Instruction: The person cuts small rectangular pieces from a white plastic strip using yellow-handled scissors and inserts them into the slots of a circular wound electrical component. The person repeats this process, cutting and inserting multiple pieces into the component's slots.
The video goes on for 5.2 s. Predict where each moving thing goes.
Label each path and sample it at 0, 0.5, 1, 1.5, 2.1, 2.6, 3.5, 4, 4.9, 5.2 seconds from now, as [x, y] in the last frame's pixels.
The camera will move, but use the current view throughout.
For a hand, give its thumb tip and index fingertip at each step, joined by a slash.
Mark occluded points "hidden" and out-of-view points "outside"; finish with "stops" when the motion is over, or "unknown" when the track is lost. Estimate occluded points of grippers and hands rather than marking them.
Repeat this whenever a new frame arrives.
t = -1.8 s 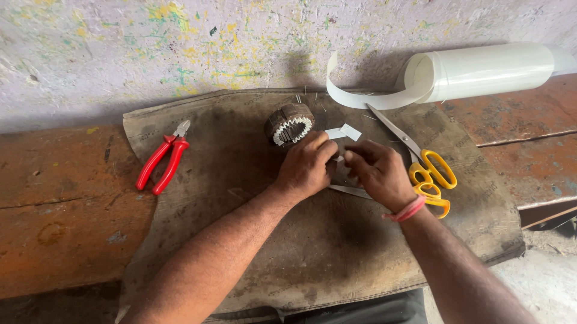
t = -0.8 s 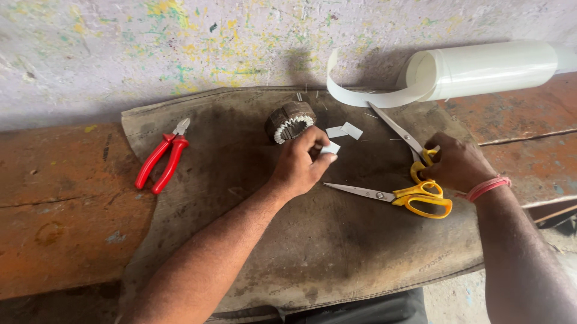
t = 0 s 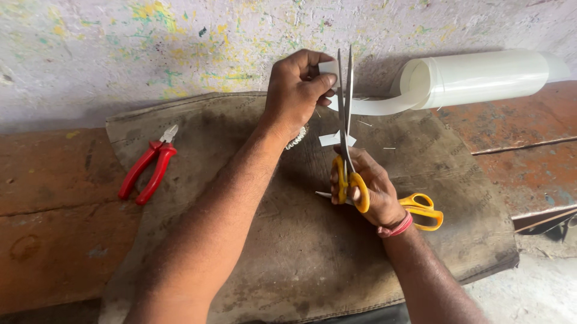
large yellow-handled scissors: [345, 144] [337, 137] [336, 139] [336, 139] [340, 143] [344, 145] [352, 143] [353, 144] [359, 144] [373, 139]
small white plastic piece: [329, 70] [330, 78] [332, 81] [332, 82] [331, 83] [332, 85] [342, 97] [345, 98] [354, 110] [352, 106]
left hand: [331, 76]/[333, 66] [332, 84]/[331, 73] [334, 88]/[332, 78] [334, 89]/[333, 78] [332, 91]/[331, 80] [337, 92]/[336, 83] [346, 105]/[345, 94] [348, 105]/[347, 94] [356, 117]/[354, 105] [357, 114]/[357, 102]
right hand: [356, 190]/[336, 150] [348, 199]/[337, 151] [346, 198]/[337, 152] [346, 198]/[338, 150] [345, 198]/[339, 151] [343, 197]/[340, 153] [351, 193]/[347, 151] [360, 194]/[344, 148] [361, 188]/[352, 150] [387, 182]/[360, 140]

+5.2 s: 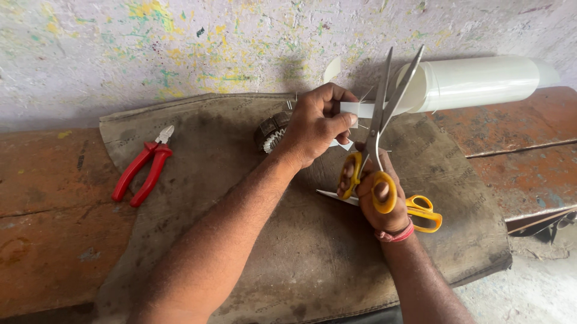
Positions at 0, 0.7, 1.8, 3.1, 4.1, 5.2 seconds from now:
large yellow-handled scissors: [372, 144] [346, 148] [383, 143] [402, 148] stops
small white plastic piece: [349, 109] [338, 101] [324, 89] [325, 98] [327, 118] [327, 126]
left hand: [354, 117]/[354, 105] [339, 94]/[339, 92] [330, 96]/[332, 82] [311, 105]/[314, 101] [312, 112]/[315, 112] [316, 113]/[315, 117]
right hand: [385, 186]/[357, 143] [349, 203]/[339, 156] [365, 166]/[382, 142] [325, 119]/[326, 100] [329, 123]/[330, 116] [317, 131]/[326, 114]

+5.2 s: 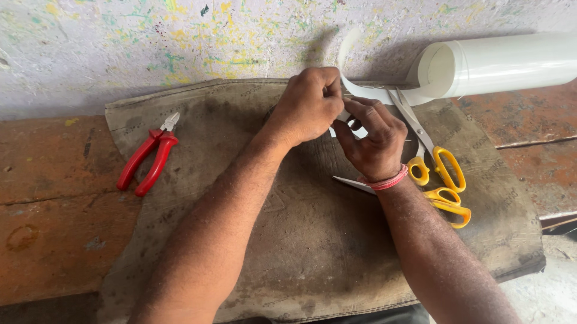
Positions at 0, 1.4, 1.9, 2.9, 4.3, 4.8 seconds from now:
small white plastic piece: [344, 115] [321, 128] [309, 116] [303, 126] hidden [309, 129]
left hand: [333, 100]/[332, 105] [303, 78]/[295, 93] [282, 76]/[284, 91] [288, 79]/[286, 94] [301, 82]/[298, 91] [304, 84]/[291, 102]
right hand: [333, 120]/[344, 101] [320, 134]/[325, 125] [311, 120]/[314, 113] [304, 126]/[306, 124] [295, 138]/[309, 124] [313, 136]/[316, 133]

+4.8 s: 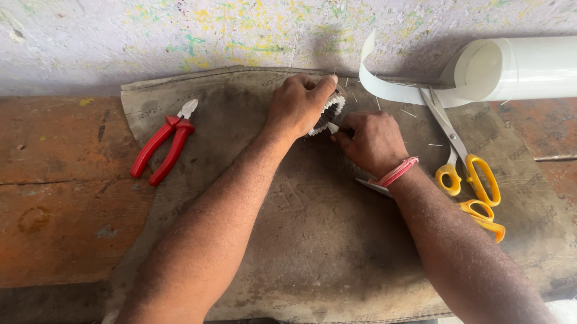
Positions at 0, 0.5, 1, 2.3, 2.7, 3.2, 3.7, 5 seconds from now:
smaller yellow-handled scissors: [465, 209] [465, 209] [465, 209] [465, 209] [465, 209] [465, 209] [465, 209] [390, 161]
left hand: [334, 79]/[316, 97] [335, 81]/[318, 99] [334, 82]/[319, 108] [335, 81]/[320, 93] [334, 80]/[310, 89] [337, 80]/[318, 88] [338, 79]/[322, 95] [327, 70]/[309, 106]
right hand: [337, 135]/[341, 132] [332, 129]/[336, 126] [332, 128]/[345, 122] [329, 130]/[340, 81] [330, 129]/[340, 80] [340, 126]/[340, 82] [336, 126]/[341, 85] [390, 166]/[385, 151]

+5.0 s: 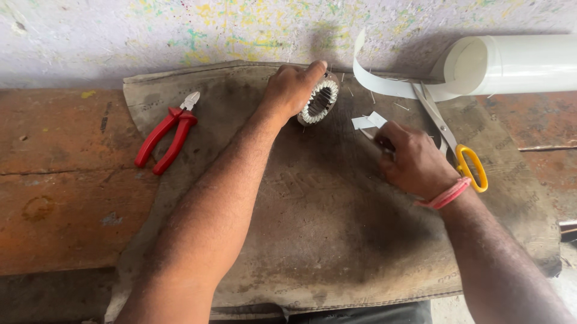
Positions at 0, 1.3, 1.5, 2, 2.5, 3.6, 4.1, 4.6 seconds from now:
smaller yellow-handled scissors: [383, 146] [390, 166] [409, 162] [410, 164] [400, 157] [394, 168] [390, 163] [407, 165]
left hand: [322, 63]/[305, 98] [334, 71]/[311, 66] [330, 97]/[340, 79] [345, 95]/[319, 57] [330, 68]/[312, 82] [319, 66]/[313, 80] [326, 74]/[314, 82] [309, 64]/[306, 76]
right hand: [383, 153]/[379, 139] [338, 137]/[330, 125] [355, 134]/[353, 124] [357, 133]/[355, 123] [338, 138]/[333, 127] [336, 136]/[331, 127] [335, 140]/[328, 131] [347, 131]/[348, 128]

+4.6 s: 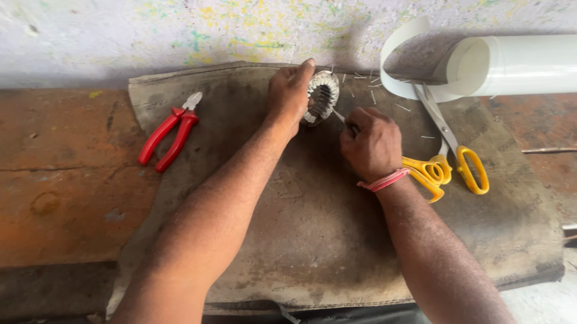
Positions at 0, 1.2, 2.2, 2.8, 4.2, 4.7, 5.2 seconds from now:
smaller yellow-handled scissors: [405, 163] [394, 164] [445, 166] stops
left hand: [311, 61]/[308, 74] [314, 61]/[311, 76] [333, 74]/[321, 70] [334, 69]/[309, 48] [322, 76]/[316, 80] [321, 75]/[315, 83] [303, 56]/[305, 62]
right hand: [348, 129]/[349, 126] [340, 133]/[338, 130] [415, 107]/[417, 93] [350, 101]/[345, 85] [357, 121]/[381, 111] [357, 124]/[379, 114] [370, 114]/[389, 117]

